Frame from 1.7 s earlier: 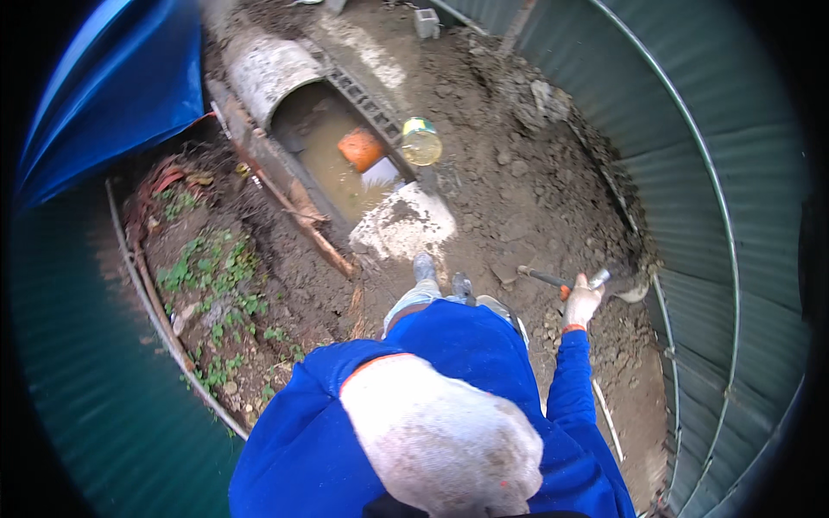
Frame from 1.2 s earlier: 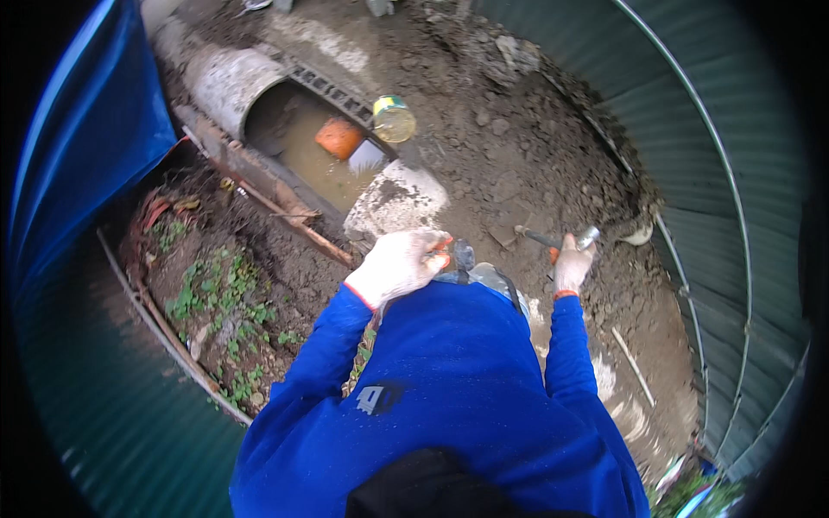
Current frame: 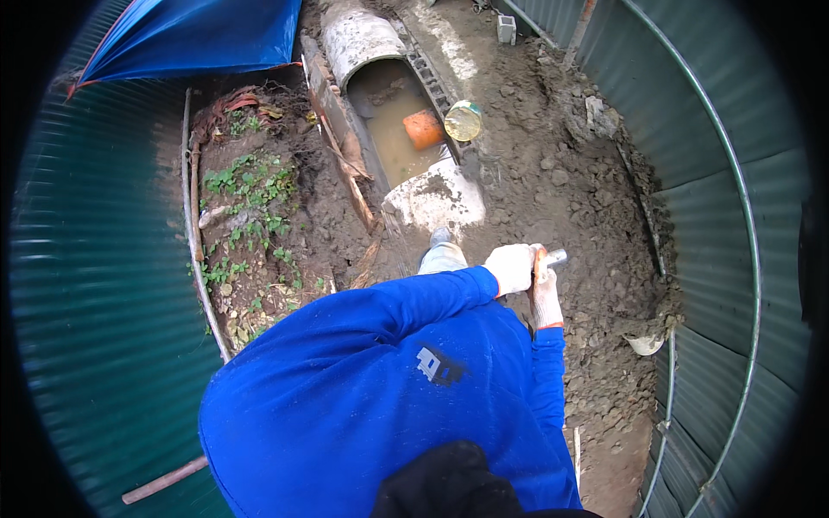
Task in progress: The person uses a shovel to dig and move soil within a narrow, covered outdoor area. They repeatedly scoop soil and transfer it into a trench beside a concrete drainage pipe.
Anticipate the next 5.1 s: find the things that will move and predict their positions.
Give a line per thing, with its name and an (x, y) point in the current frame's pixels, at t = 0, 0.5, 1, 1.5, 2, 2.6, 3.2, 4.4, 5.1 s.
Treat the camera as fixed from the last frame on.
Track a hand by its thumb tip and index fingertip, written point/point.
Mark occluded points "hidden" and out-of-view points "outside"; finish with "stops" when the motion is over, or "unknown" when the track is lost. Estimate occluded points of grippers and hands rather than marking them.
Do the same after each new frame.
left hand: (530, 272)/(538, 257) (545, 281)/(541, 276) (538, 294)/(534, 287) (539, 302)/(535, 297) (542, 308)/(540, 303) (543, 306)/(539, 302) (539, 298)/(535, 295) stops
right hand: (541, 253)/(524, 260) (545, 264)/(558, 258) (546, 274)/(562, 259) (547, 281)/(564, 268) stops

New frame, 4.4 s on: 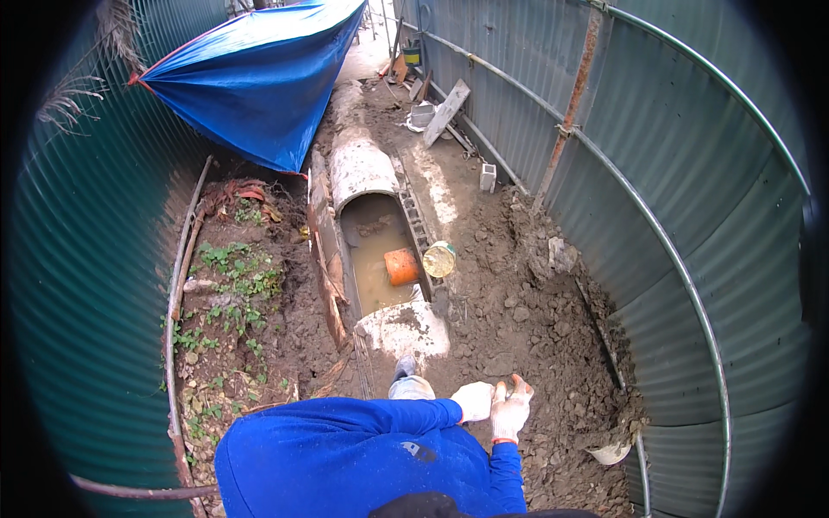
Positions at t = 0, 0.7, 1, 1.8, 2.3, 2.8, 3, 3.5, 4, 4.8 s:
metal T-handle shovel: hidden hidden hidden (476, 399) (466, 324) (507, 261) (507, 264) (509, 253) (513, 230) (513, 244)
left hand: (493, 403)/(488, 403) (493, 403)/(488, 402) (491, 402)/(485, 402) (463, 402)/(473, 396) (445, 316)/(460, 321) (497, 277)/(501, 278) (499, 281)/(500, 281) (501, 257)/(503, 257) (511, 226)/(511, 229) (500, 255)/(500, 254)

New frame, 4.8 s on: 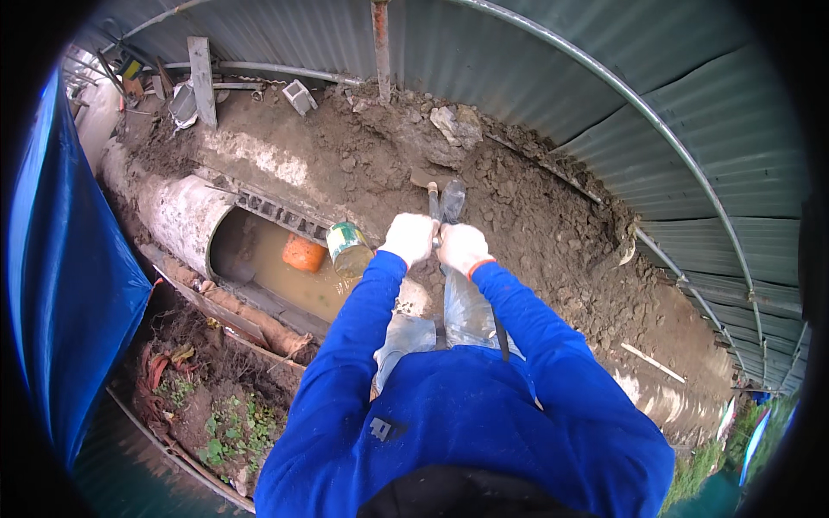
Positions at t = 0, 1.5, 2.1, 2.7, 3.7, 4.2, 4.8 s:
metal T-handle shovel: (434, 207) (478, 164) (433, 192) (410, 227) (430, 261) (445, 271) (442, 345)
large clump of brown soil: hidden hidden hidden hidden (439, 175) (431, 178) (453, 222)
left hand: (434, 238)/(430, 233) (470, 165)/(466, 160) (423, 212)/(421, 207) (415, 269)/(412, 258) (410, 340)/(411, 341) (443, 363)/(442, 363) (417, 443)/(413, 443)
right hand: (446, 244)/(449, 241) (475, 176)/(482, 170) (430, 225)/(441, 217) (422, 283)/(431, 266) (428, 222)/(436, 231) (431, 229)/(431, 230) (438, 284)/(441, 284)

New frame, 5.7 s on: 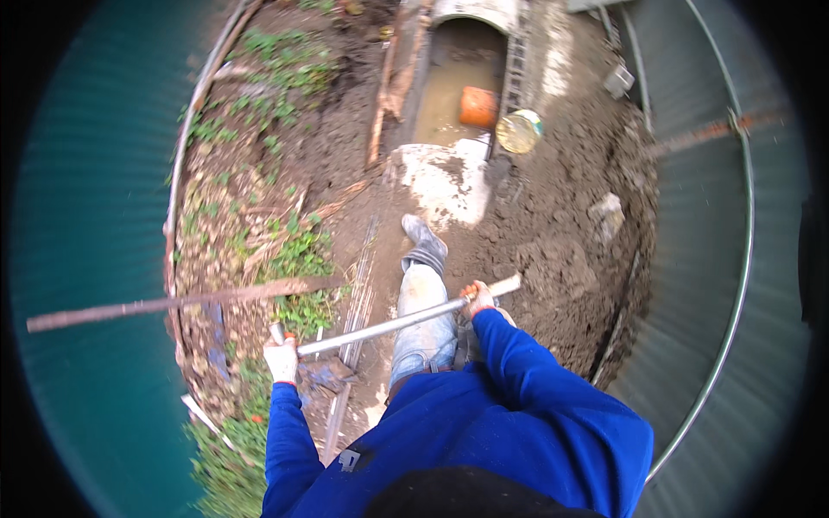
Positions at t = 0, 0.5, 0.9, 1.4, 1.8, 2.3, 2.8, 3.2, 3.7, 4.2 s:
metal T-handle shovel: (417, 317) (397, 336) (345, 327) (333, 298) (297, 196) (300, 168) (306, 189) (319, 247) (362, 272) (466, 272)
large clump of brown soil: (554, 269) (543, 281) (471, 226) (369, 168) (321, 127) hidden hidden hidden hidden hidden
left hand: (288, 336)/(288, 334) (283, 355)/(283, 353) (247, 380)/(248, 382) (287, 422)/(293, 426) (229, 245)/(232, 244) (227, 205)/(234, 202) (235, 260)/(240, 253) (243, 303)/(246, 292) (270, 296)/(275, 271) (415, 274)/(420, 244)
right hand: (476, 278)/(476, 284) (462, 297)/(461, 303) (397, 276)/(396, 280) (338, 251)/(340, 253) (325, 178)/(326, 182) (332, 144)/(331, 147) (331, 162)/(331, 166) (356, 203)/(357, 210) (410, 237)/(407, 243) (498, 252)/(492, 253)

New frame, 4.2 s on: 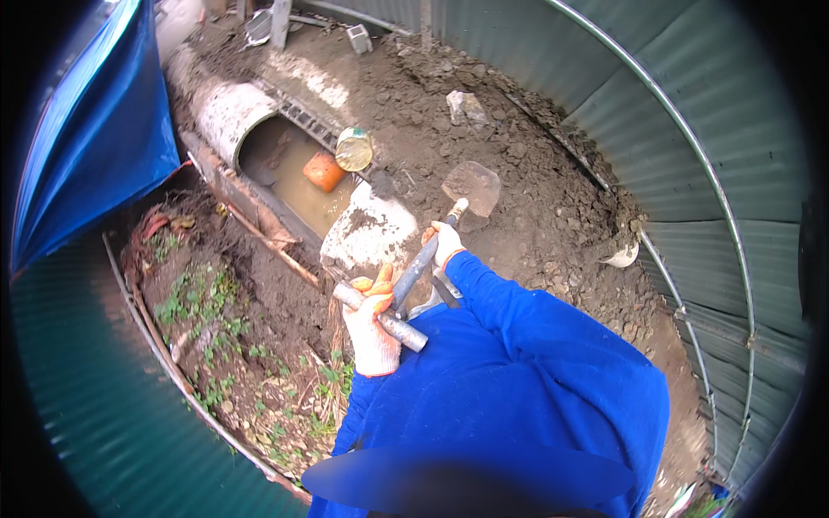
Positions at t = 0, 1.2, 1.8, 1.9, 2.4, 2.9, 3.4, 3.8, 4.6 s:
metal T-handle shovel: (425, 256) (440, 162) (437, 111) (426, 104) (461, 144) (455, 164) (481, 259) (486, 278) (476, 258)
left hand: (383, 296)/(366, 280) (450, 178)/(453, 171) (438, 102)/(440, 98) (427, 93)/(429, 90) (470, 166)/(470, 163) (443, 179)/(445, 173) (489, 280)/(492, 272) (491, 300)/(497, 293) (494, 261)/(501, 255)
right hand: (434, 221)/(432, 227) (441, 192)/(453, 191) (438, 108)/(444, 114) (430, 101)/(436, 108) (469, 174)/(477, 176) (444, 190)/(451, 189) (478, 301)/(484, 295) (485, 325)/(488, 322) (481, 279)/(488, 282)

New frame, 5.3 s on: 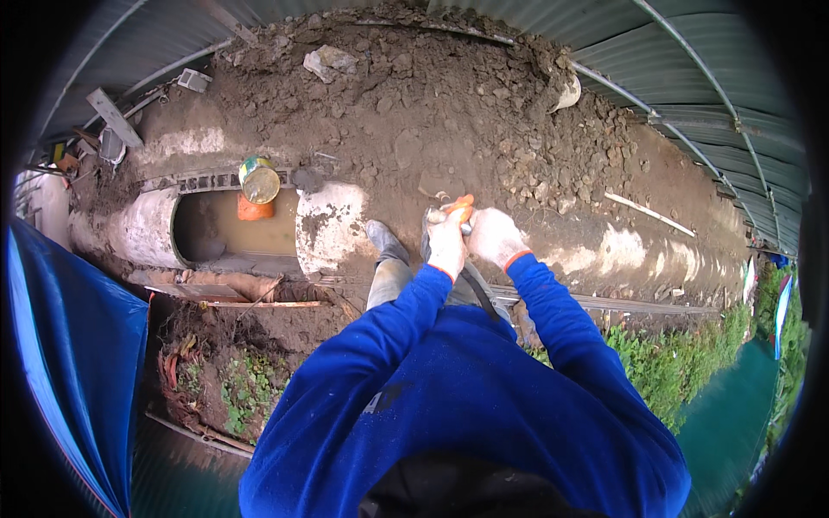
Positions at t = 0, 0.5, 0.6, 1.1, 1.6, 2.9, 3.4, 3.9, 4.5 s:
metal T-handle shovel: (453, 215) (462, 209) (458, 209) (445, 204) (452, 190) (414, 219) (405, 245) (409, 254) (431, 315)
clump of brown soil: hidden hidden hidden hidden hidden hidden (422, 167) (428, 165) (440, 188)
left hand: (465, 210)/(466, 199) (492, 203)/(493, 194) (489, 202)/(492, 194) (448, 209)/(452, 201) (444, 219)/(448, 211) (422, 237)/(418, 232) (375, 291)/(382, 299) (366, 315)/(368, 318) (398, 393)/(399, 395)
right hand: (468, 234)/(473, 229) (487, 230)/(498, 224) (484, 229)/(494, 223) (460, 231)/(462, 227) (453, 235)/(456, 234) (416, 266)/(417, 247) (412, 278)/(419, 265) (417, 212)/(418, 220) (430, 259)/(436, 268)

